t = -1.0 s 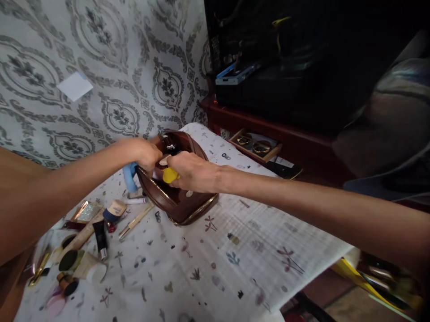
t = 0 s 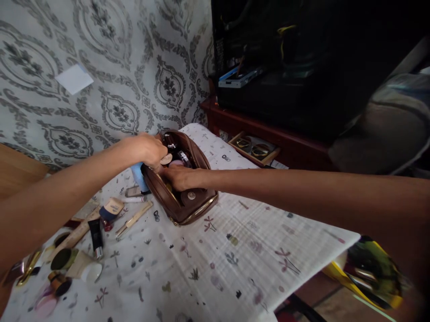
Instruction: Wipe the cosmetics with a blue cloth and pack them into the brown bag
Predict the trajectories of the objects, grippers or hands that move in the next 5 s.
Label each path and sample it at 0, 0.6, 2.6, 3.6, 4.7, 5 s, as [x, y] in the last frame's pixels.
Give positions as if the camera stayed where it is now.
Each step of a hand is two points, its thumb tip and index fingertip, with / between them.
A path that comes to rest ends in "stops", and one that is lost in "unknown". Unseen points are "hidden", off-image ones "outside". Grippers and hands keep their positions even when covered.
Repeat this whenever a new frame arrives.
small jar with yellow lid: [168, 185] [171, 187] hidden [178, 180] stops
blue cloth: [138, 175] [136, 173] [133, 175] [143, 231] [151, 248] [151, 248]
flat pale pink cosmetic pack: hidden hidden hidden [161, 170] [154, 163] [154, 161]
left hand: [157, 171]/[155, 165] [158, 172]/[158, 165] [159, 164]/[159, 155] [140, 189]/[139, 180] [145, 233]/[150, 232] [145, 233]/[150, 233]
right hand: [173, 187]/[162, 180] [173, 188]/[163, 173] [173, 178]/[162, 171] unknown

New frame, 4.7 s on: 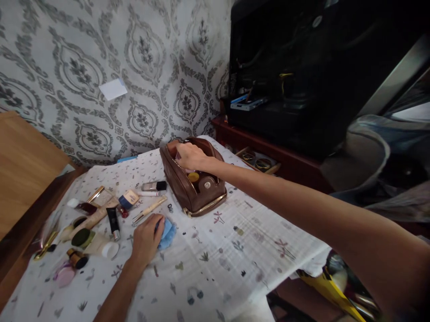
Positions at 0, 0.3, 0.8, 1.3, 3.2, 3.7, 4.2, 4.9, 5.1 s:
blue cloth: [166, 233] [166, 233] [167, 233] [167, 233] [167, 233] [167, 235] [166, 235] [135, 216] [135, 215]
left hand: [163, 219]/[165, 221] [163, 219]/[165, 221] [164, 218]/[165, 222] [163, 219]/[166, 222] [162, 222]/[164, 225] [162, 222]/[164, 225] [160, 222]/[162, 225] [135, 200]/[129, 191] [131, 201]/[125, 191]
right hand: [177, 161]/[177, 157] [181, 163]/[176, 159] [181, 163]/[176, 160] [191, 172]/[190, 170] unknown

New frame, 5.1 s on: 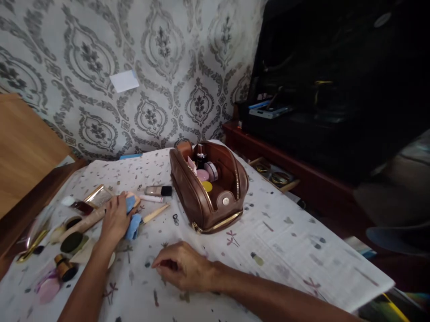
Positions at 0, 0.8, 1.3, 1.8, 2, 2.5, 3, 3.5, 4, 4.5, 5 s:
blue cloth: [134, 221] [134, 220] [131, 222] [146, 222] [155, 233] [151, 243] [150, 249] [147, 241] [142, 242] [142, 291] [142, 291]
powder jar with dark blue lid: [132, 201] [134, 199] [132, 201] [155, 222] [164, 233] [164, 238] hidden hidden hidden hidden [108, 253]
foundation bottle with black cap: [159, 191] [159, 191] [159, 191] [159, 191] [159, 191] [159, 191] [159, 191] [154, 192] [154, 191] [136, 239] [150, 244]
left hand: [132, 205]/[126, 193] [135, 203]/[128, 193] [134, 205]/[129, 192] [159, 228]/[151, 224] [164, 231]/[162, 228] [152, 217]/[149, 234] [152, 243]/[146, 221] [148, 240]/[141, 219] [132, 229]/[133, 214] [111, 244]/[118, 219] [141, 263]/[140, 243]
right hand: [159, 271]/[150, 271] [160, 270]/[152, 273] [159, 270]/[153, 276] [165, 248]/[161, 220] [166, 249]/[160, 224] [164, 253]/[160, 226] [163, 233]/[151, 218] [162, 200]/[161, 195] [156, 200]/[159, 194] [136, 256]/[143, 240] [156, 245]/[160, 231]

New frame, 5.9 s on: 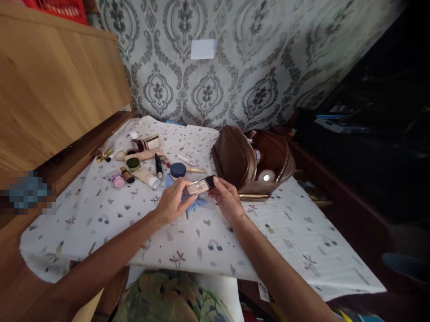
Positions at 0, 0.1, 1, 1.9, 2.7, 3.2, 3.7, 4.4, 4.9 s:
blue cloth: [193, 201] [193, 201] [193, 201] [203, 179] [187, 192] [198, 193] [187, 186] [183, 201] [195, 197]
foundation bottle with black cap: [200, 185] [201, 186] [202, 187] [207, 187] [203, 189] [206, 186] [202, 189] [204, 195] [203, 196]
left hand: [194, 194]/[192, 187] [194, 195]/[192, 187] [196, 196]/[195, 185] [192, 177]/[200, 171] [178, 189]/[186, 189] [192, 193]/[195, 194] [182, 183]/[186, 182] [179, 198]/[187, 198] [191, 193]/[198, 195]
right hand: [213, 178]/[208, 180] [214, 177]/[210, 181] [208, 182]/[207, 178] [201, 192]/[205, 177] [212, 184]/[205, 174] [214, 181]/[208, 175] [212, 185]/[203, 173] [205, 190]/[207, 175] [204, 192]/[205, 183]

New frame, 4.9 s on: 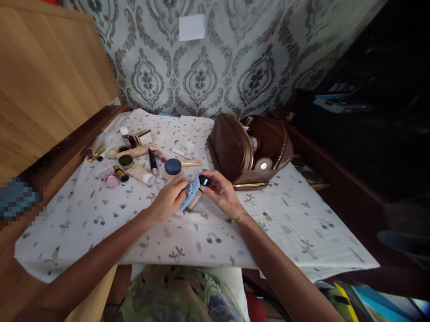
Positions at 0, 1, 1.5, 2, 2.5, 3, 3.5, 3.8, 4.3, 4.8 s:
blue cloth: [191, 192] [221, 206] [222, 211] [218, 215] [222, 209] [221, 209] [221, 210] [218, 213] [223, 208] [229, 200]
foundation bottle with black cap: [198, 191] [255, 199] [294, 131] [268, 139] hidden hidden hidden hidden hidden hidden
left hand: [186, 188]/[194, 190] [233, 196]/[230, 199] [233, 204]/[223, 210] [224, 205]/[222, 207] [234, 200]/[224, 210] [235, 200]/[223, 209] [233, 201]/[222, 209] [226, 205]/[220, 207] [226, 197]/[223, 198] unknown
right hand: [199, 187]/[200, 176] [256, 207]/[253, 182] [292, 127]/[302, 112] [259, 137]/[267, 125] [254, 141]/[259, 137] [260, 146]/[255, 145] [265, 146]/[260, 148] [269, 146]/[259, 146] stops

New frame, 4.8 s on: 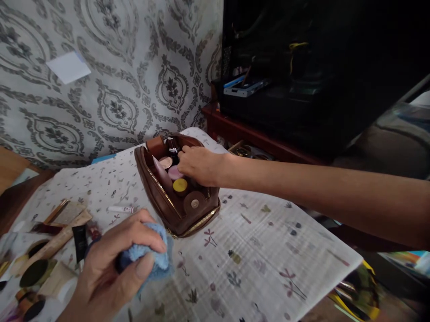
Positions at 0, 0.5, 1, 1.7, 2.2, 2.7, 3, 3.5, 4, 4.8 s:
blue cloth: [163, 288] [159, 281] [166, 299] [161, 295] [159, 297] [157, 298] [154, 301] [152, 304] [151, 306] [146, 303]
right hand: [191, 171]/[186, 173] [190, 169]/[187, 172] [189, 171]/[190, 174] [191, 172]/[190, 173] [188, 173]/[191, 173] [189, 172]/[192, 174] [188, 172]/[191, 175] [182, 176]/[187, 176] [183, 180]/[182, 179] [106, 289]/[125, 290]

